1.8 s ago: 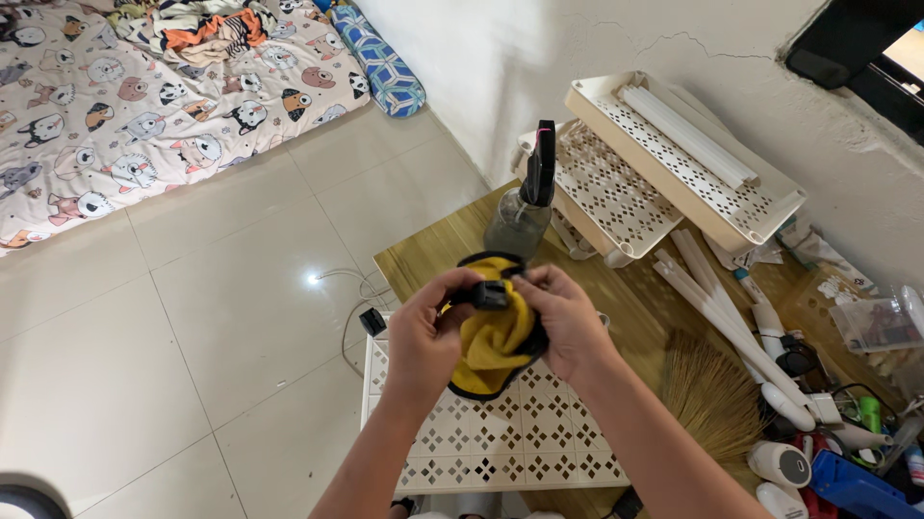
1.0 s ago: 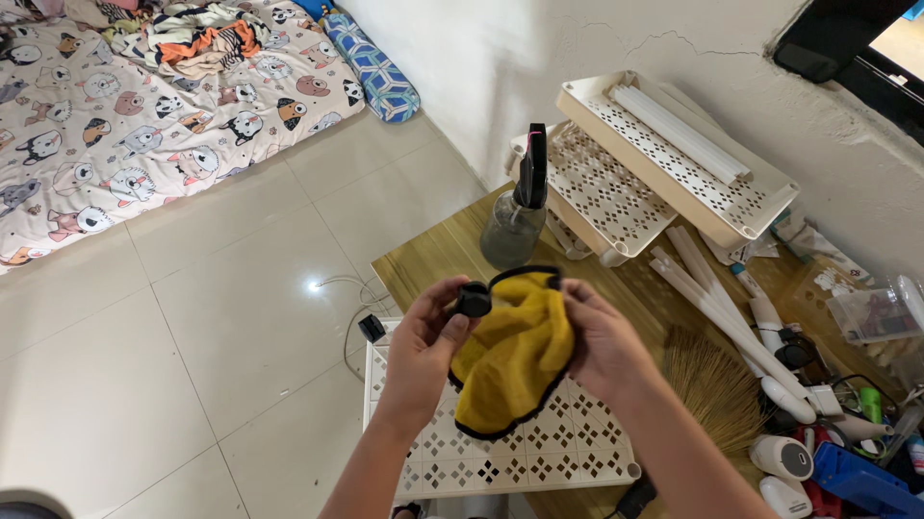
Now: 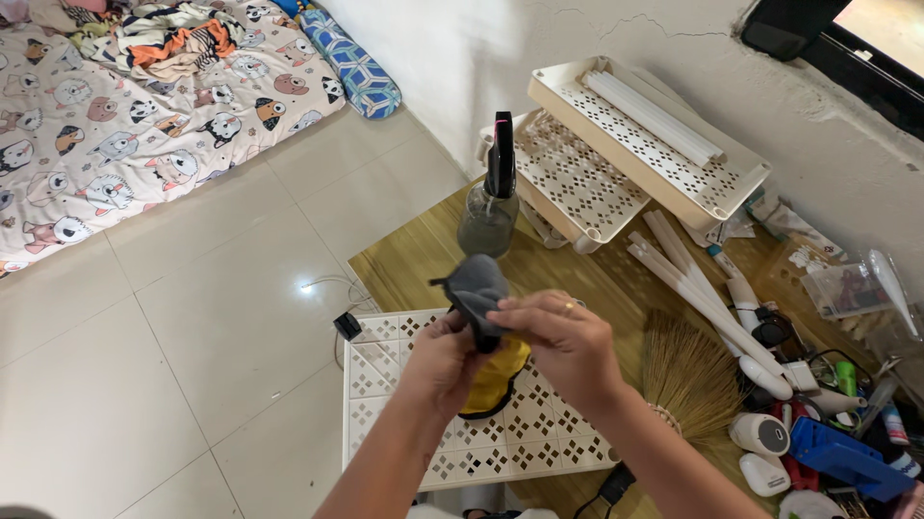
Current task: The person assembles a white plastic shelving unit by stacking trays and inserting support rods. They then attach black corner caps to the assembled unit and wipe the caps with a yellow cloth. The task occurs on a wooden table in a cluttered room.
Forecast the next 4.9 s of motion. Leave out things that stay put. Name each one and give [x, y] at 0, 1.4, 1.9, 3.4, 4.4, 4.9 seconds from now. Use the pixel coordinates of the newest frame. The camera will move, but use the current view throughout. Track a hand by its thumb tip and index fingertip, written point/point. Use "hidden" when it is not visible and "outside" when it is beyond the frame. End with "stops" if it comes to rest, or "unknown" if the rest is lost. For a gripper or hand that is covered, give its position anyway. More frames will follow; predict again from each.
yellow and grey cloth: [485, 334] [517, 358] [667, 315] [690, 300] [619, 308] [565, 285]
black caster-like corner cap: hidden [491, 301] [536, 293] [567, 307] [544, 299] hidden
left hand: [480, 319]/[491, 307] [484, 302]/[489, 294] [519, 291]/[534, 290] [542, 295]/[564, 294] [527, 284]/[545, 280] [541, 307]/[539, 291]
right hand: [518, 324]/[494, 314] [556, 329]/[542, 312] [668, 324]/[654, 282] [585, 333]/[591, 320] [638, 299]/[637, 293] [573, 320]/[576, 284]

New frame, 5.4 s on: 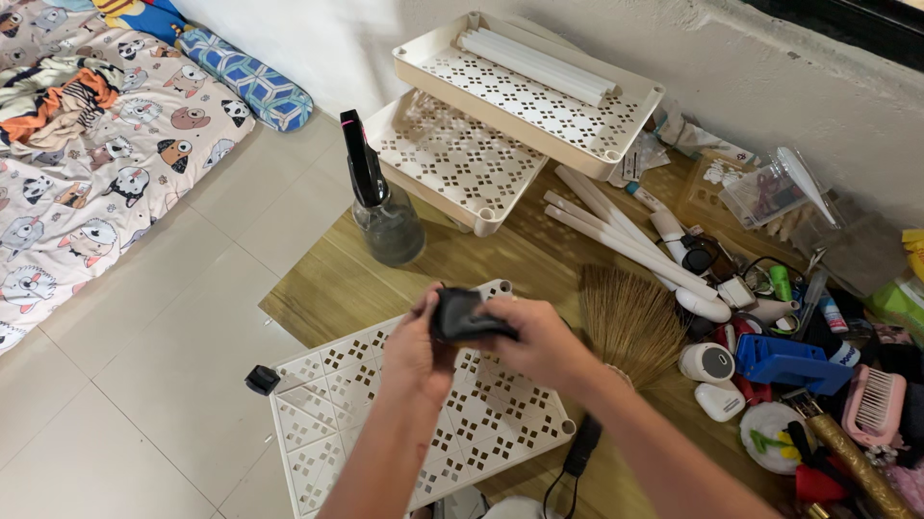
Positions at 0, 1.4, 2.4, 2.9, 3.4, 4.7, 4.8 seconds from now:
yellow and grey cloth: [466, 316] [463, 294] [477, 296] [582, 271] [581, 240] stops
black caster-like corner cap: hidden hidden hidden [488, 291] [517, 275] [489, 285] [488, 288]
left hand: [427, 299]/[432, 292] [454, 288]/[454, 282] [486, 305]/[486, 299] [470, 283]/[481, 273] [500, 282]/[501, 266] [492, 354]/[467, 289] [493, 353]/[468, 288]
right hand: [485, 339]/[477, 322] [480, 297]/[472, 277] [494, 272]/[483, 266] [561, 251]/[574, 220] [519, 271]/[512, 268] [495, 297]/[492, 273] [496, 297]/[489, 273]

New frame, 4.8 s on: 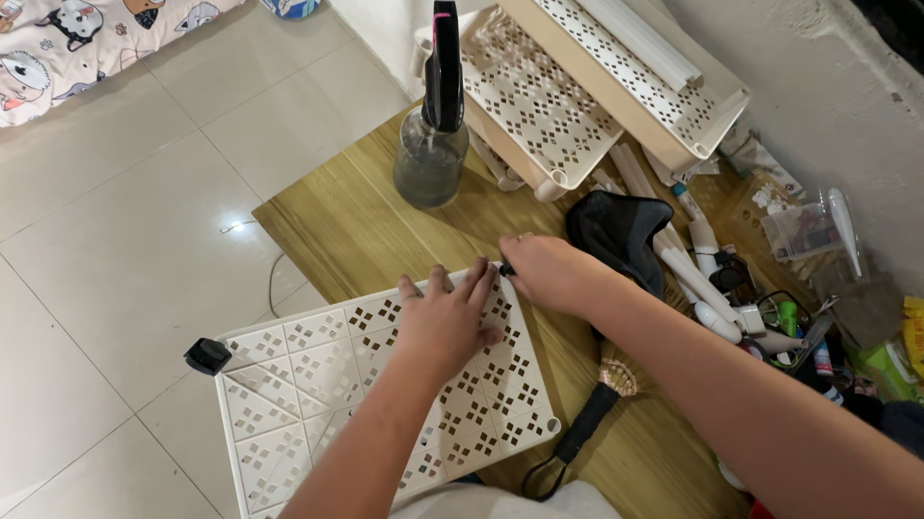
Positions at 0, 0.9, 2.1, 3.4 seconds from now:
left hand: [498, 339]/[488, 263] [496, 336]/[489, 263] [489, 270]/[494, 261] [482, 272]/[486, 255]

